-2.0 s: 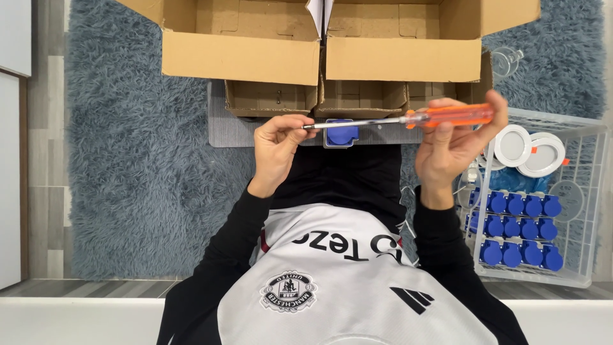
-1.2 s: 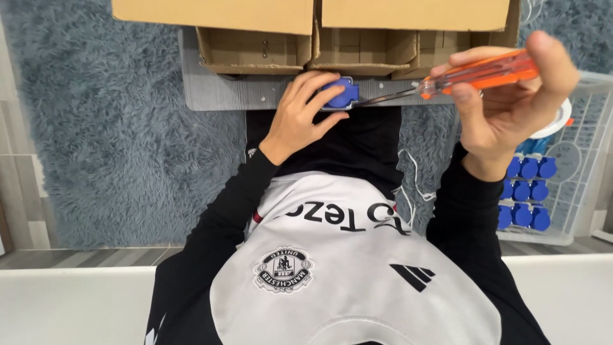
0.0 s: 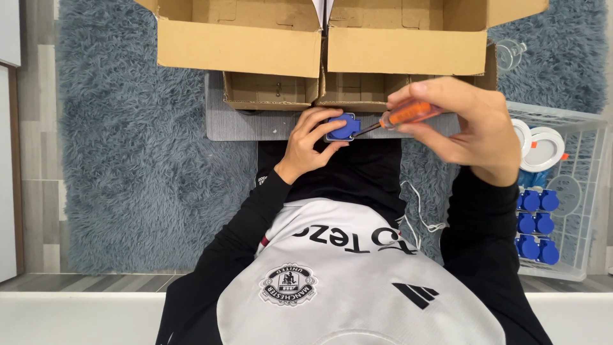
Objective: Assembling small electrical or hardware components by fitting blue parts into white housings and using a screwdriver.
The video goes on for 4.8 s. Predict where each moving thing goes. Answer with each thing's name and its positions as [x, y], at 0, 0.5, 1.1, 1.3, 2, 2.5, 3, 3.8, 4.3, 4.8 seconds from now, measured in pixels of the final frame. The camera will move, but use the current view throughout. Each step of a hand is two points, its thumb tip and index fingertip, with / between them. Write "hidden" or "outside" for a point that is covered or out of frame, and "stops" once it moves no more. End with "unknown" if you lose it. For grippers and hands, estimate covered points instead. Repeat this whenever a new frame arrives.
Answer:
orange-handled screwdriver: [393, 118] [391, 114] [395, 115] [391, 116] [389, 114] [389, 119] [383, 125] [380, 126] [375, 123] [390, 95]
right hand: [401, 130]/[411, 86] [399, 117]/[401, 71] [364, 120]/[402, 78] [401, 129]/[392, 78] [385, 120]/[392, 73] [362, 123]/[388, 89] [393, 142]/[383, 96] [379, 138]/[378, 100] [379, 136]/[372, 111] [407, 92]/[457, 79]

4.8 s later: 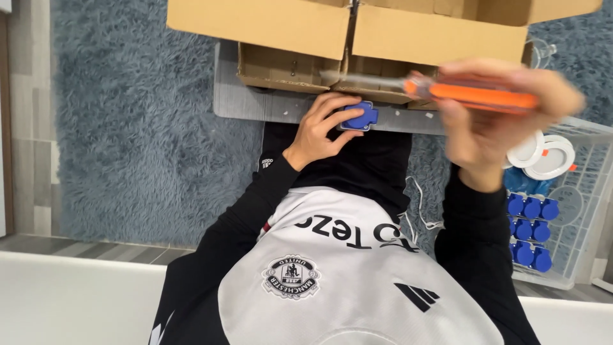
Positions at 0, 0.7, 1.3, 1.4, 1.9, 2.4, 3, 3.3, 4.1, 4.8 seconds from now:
orange-handled screwdriver: [426, 90] [372, 75] [412, 137] [412, 137] [415, 143] [424, 152] [373, 148] [314, 127] [328, 96] [356, 106]
small metal screw: hidden hidden [317, 114] [316, 119] [319, 129] [331, 146] [339, 146] [346, 146] [358, 123] hidden
left hand: [362, 133]/[361, 114] [361, 134]/[356, 111] [318, 127]/[316, 102] [317, 127]/[320, 110] [314, 131]/[315, 123] [333, 150]/[333, 142] [363, 154]/[383, 134] [322, 135]/[295, 97] [333, 106]/[308, 68] [377, 125]/[369, 78]
right hand: [444, 88]/[509, 80] [367, 79]/[403, 60] [450, 147]/[485, 138] [449, 146]/[484, 136] [450, 152]/[487, 142] [453, 157]/[510, 138] [356, 156]/[390, 116] [347, 133]/[364, 109] [339, 129]/[359, 112] [340, 130]/[357, 112]

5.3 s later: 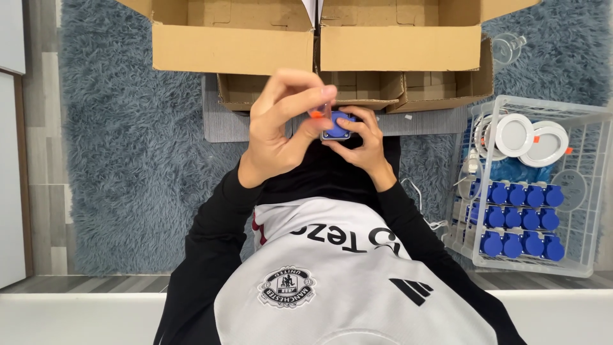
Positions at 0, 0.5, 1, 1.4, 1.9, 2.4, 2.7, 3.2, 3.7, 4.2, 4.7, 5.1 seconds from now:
orange-handled screwdriver: [320, 113] [329, 119] [329, 124] [331, 129] [333, 125] [332, 127] [334, 128] [331, 127] [328, 122] [328, 123] [332, 128] [327, 132]
left hand: [333, 123]/[338, 90] [330, 124]/[344, 96] [328, 127]/[344, 97] [325, 132]/[349, 108] [333, 134]/[349, 106] [344, 139]/[347, 104] [335, 133]/[351, 108] [348, 144]/[349, 106] [341, 133]/[343, 101] [336, 132]/[346, 100] [337, 137]/[348, 106] [328, 134]/[344, 108]

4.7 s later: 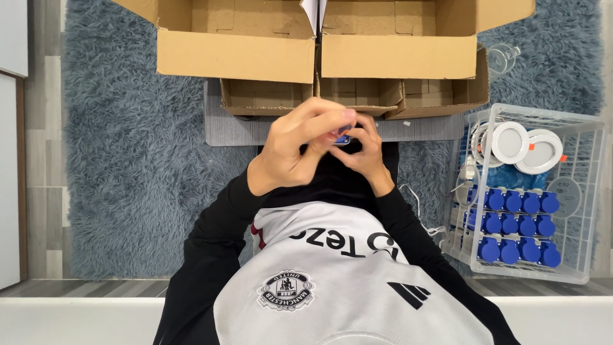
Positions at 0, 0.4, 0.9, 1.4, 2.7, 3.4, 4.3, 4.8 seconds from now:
orange-handled screwdriver: [336, 131] [332, 136] [238, 117] [226, 88] [261, 152] [263, 138] [281, 87] [309, 81]
small metal screw: hidden hidden hidden hidden [341, 154] [329, 150] [318, 121] hidden
left hand: [341, 140]/[353, 110] [333, 138]/[350, 112] [252, 119]/[222, 108] [229, 89]/[179, 82] [253, 157]/[168, 130] [264, 145]/[185, 109] [295, 100]/[244, 54] [327, 93]/[312, 48]
right hand: [326, 144]/[341, 131] [326, 144]/[343, 136] [328, 142]/[343, 125] [325, 144]/[340, 127] [346, 156]/[343, 147] [330, 154]/[332, 150] [324, 140]/[332, 147] [326, 140]/[333, 149]

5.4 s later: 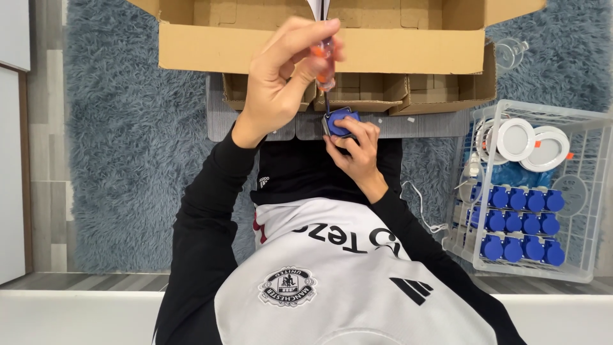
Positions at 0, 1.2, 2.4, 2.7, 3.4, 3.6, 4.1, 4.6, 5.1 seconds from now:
orange-handled screwdriver: [325, 69] [332, 79] [339, 78] [339, 84] [340, 81] [338, 77] [337, 81] [341, 80] [330, 77]
left hand: [330, 64]/[335, 29] [333, 68]/[346, 39] [350, 89]/[357, 51] [343, 80]/[359, 50] [342, 78]/[356, 45] [355, 91]/[357, 49] [338, 74]/[350, 39] [344, 82]/[354, 49] [348, 86]/[349, 49]

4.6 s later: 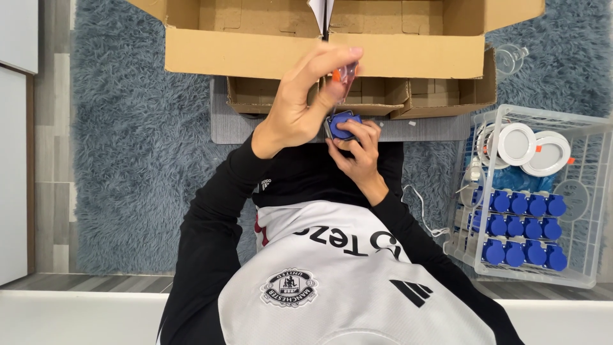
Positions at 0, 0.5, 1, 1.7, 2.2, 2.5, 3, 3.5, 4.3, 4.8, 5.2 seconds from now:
orange-handled screwdriver: [343, 84] [333, 81] [325, 75] [330, 75] [333, 168] [338, 216] [331, 190] hidden hidden hidden hidden
blue-lidded socket in white housing: [343, 126] [342, 127] [338, 128] [342, 123] [341, 120] [342, 125] [353, 136] [338, 166] stops
left hand: [346, 86]/[357, 54] [350, 90]/[352, 54] [336, 74]/[340, 47] [341, 92]/[339, 38] [341, 183]/[355, 149] [337, 205]/[353, 215] [328, 194]/[342, 194] [327, 162]/[338, 141] [332, 168]/[338, 142] [330, 167]/[332, 136] [339, 180]/[338, 145]
right hand: [329, 139]/[339, 148] [327, 138]/[338, 148] [325, 137]/[336, 148] [326, 136]/[338, 146] [328, 139]/[336, 132] [327, 138]/[355, 126] [343, 145]/[368, 119] [334, 184]/[350, 145] [336, 185]/[346, 143] [336, 182]/[346, 145] [348, 173]/[348, 144]

